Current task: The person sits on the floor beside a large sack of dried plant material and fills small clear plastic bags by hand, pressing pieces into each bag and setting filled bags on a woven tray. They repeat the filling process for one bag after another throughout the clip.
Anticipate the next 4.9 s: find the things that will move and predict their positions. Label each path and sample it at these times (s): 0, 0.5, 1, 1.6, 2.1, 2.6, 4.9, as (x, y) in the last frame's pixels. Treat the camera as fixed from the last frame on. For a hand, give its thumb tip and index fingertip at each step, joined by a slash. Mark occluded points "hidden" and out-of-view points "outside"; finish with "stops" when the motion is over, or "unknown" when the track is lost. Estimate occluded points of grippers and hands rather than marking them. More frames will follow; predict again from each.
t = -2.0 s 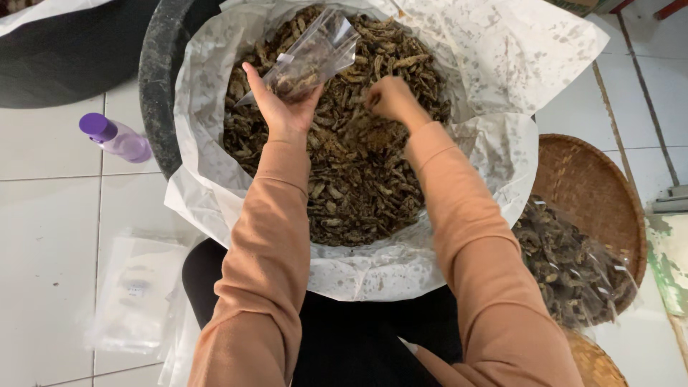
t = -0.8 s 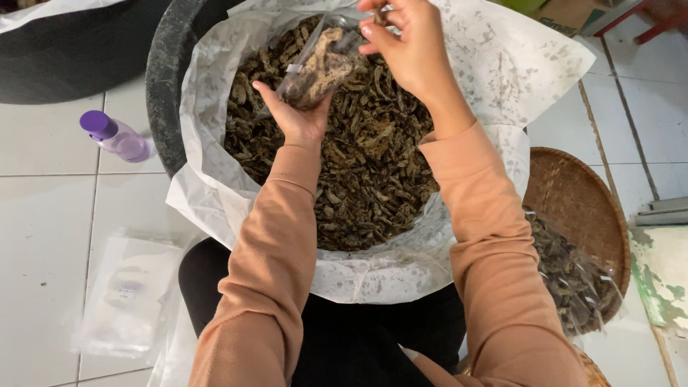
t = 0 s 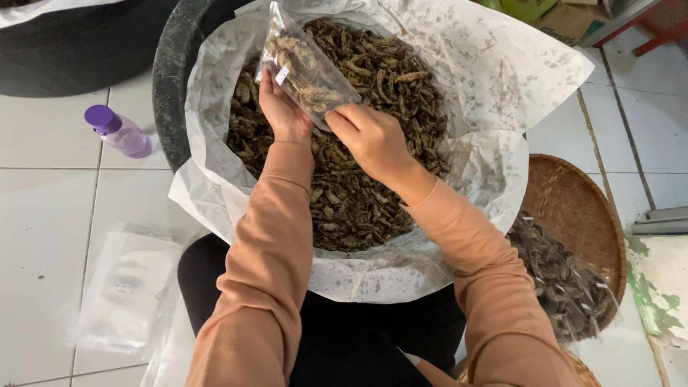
clear plastic bag with white label: (304, 71) (273, 65) (281, 67) (289, 71) (312, 71) (309, 73) (578, 280)
handful of dried brown pieces: hidden hidden (323, 112) (383, 49) (339, 69) hidden hidden
left hand: (258, 62)/(281, 41) (225, 52)/(247, 34) (239, 43)/(263, 30) (232, 58)/(259, 44) (284, 64)/(300, 59) (275, 70)/(297, 55) (135, 259)/(123, 251)
right hand: (333, 122)/(324, 110) (332, 125)/(316, 97) (324, 123)/(315, 99) (369, 42)/(384, 24) (328, 66)/(332, 50) (338, 64)/(343, 60) (540, 233)/(541, 227)

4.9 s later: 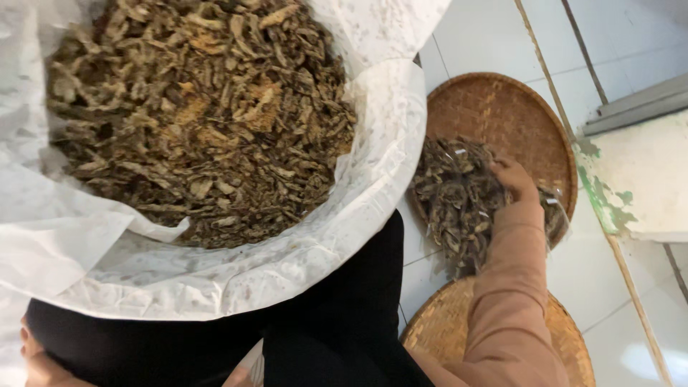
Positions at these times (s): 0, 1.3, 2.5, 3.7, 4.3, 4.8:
clear plastic bag with white label: hidden outside outside (132, 52) (176, 73) (193, 62)
handful of dried brown pieces: hidden hidden hidden hidden (297, 19) outside
left hand: (37, 304)/(23, 297) outside (198, 57)/(143, 4) (36, 44)/(59, 44) (94, 72)/(132, 63) (124, 77)/(162, 70)
right hand: (484, 160)/(485, 152) (210, 71)/(199, 49) (223, 73)/(218, 33) (251, 34)/(239, 9) (289, 33)/outside outside

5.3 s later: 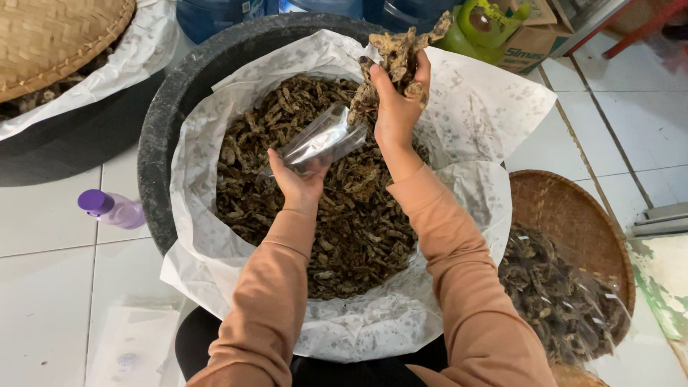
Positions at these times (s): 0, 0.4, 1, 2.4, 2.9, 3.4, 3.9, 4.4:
clear plastic bag with white label: (317, 143) (315, 139) (311, 131) (301, 145) (298, 130) (286, 133) (288, 135) (310, 139)
handful of dried brown pieces: (396, 67) (370, 83) (345, 118) (311, 151) hidden hidden hidden hidden
left hand: (269, 152)/(290, 147) (269, 151)/(287, 143) (248, 152)/(277, 131) (242, 143)/(269, 117) (266, 123)/(283, 112) (244, 134)/(260, 118) (248, 130)/(264, 122) (270, 133)/(289, 121)
right hand: (377, 70)/(410, 46) (345, 92)/(375, 71) (345, 114)/(340, 91) (343, 164)/(341, 157) (325, 165)/(315, 144) (351, 159)/(340, 139) (361, 167)/(351, 153) (369, 156)/(368, 154)

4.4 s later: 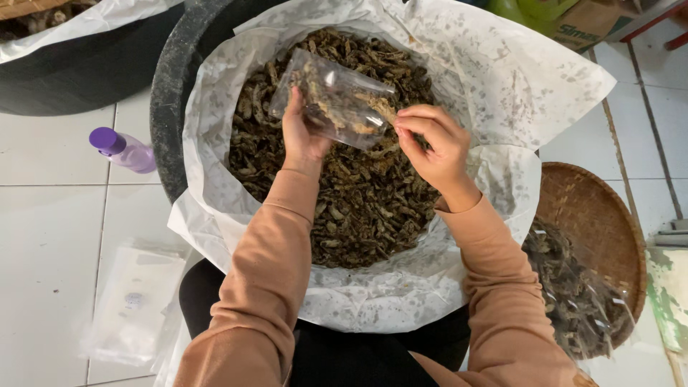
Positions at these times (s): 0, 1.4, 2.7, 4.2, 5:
clear plastic bag with white label: (333, 100) (352, 106) (324, 92) (336, 88) (336, 82)
handful of dried brown pieces: hidden hidden hidden (401, 90) (381, 81)
left hand: (292, 87)/(313, 78) (332, 95)/(352, 94) (282, 93)/(305, 79) (299, 89)/(324, 79) (315, 78)/(331, 78)
right hand: (397, 124)/(397, 121) (378, 120)/(380, 119) (396, 91)/(391, 80) stops

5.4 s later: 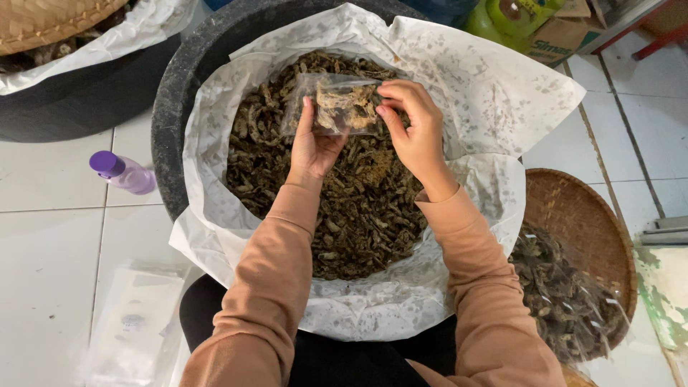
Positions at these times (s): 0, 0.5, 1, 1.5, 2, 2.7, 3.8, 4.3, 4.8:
clear plastic bag with white label: (333, 105) (313, 90) (316, 95) (317, 100) (336, 115) (559, 197) (588, 215) (626, 270) (606, 321)
left hand: (304, 99)/(325, 97) (310, 99)/(325, 93) (310, 104)/(326, 95) (321, 106)/(333, 102) (331, 110)/(350, 112) (475, 184)/(563, 202) (551, 204)/(566, 210) (594, 221)/(568, 173) (127, 283)/(107, 285)
right hand: (377, 105)/(373, 91) (362, 134)/(358, 107) (364, 128)/(376, 107) (357, 138)/(361, 112) (360, 160)/(355, 139) (500, 264)/(496, 251) (544, 256)/(570, 240) (604, 279)/(638, 272) (604, 252)/(618, 251)

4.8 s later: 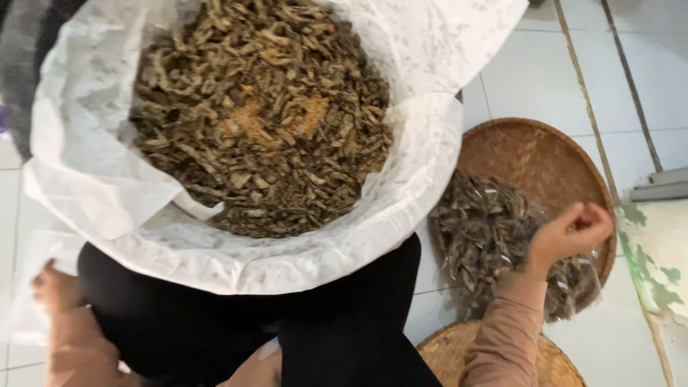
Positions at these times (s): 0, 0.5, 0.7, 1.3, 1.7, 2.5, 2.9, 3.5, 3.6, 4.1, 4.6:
clear plastic bag with white label: hidden hidden (70, 255) (164, 165) (239, 92) (211, 47) (293, 105) (298, 105) (284, 80) (234, 29) (245, 30)
clear plastic bag with white label: hidden hidden hidden hidden (238, 112) (283, 163) stops
left hand: (65, 248)/(47, 250) (118, 246)/(110, 239) (66, 220)/(65, 213) outside (207, 48)/(200, 57) (145, 8)/(193, 23) (275, 64)/(265, 69) (298, 78)/(291, 70) (270, 52)/(268, 52) (276, 54)/(238, 34) (279, 72)/(259, 22)
right hand: (574, 207)/(589, 205) (256, 95)/(252, 77) (286, 112)/(283, 95) (302, 70)/(304, 57) (327, 55)/(332, 43) (322, 58)/(326, 48) (323, 57)/(335, 38) (343, 48)/(358, 28) (319, 57)/(324, 43) (287, 90)/(271, 55) (303, 79)/(296, 48)

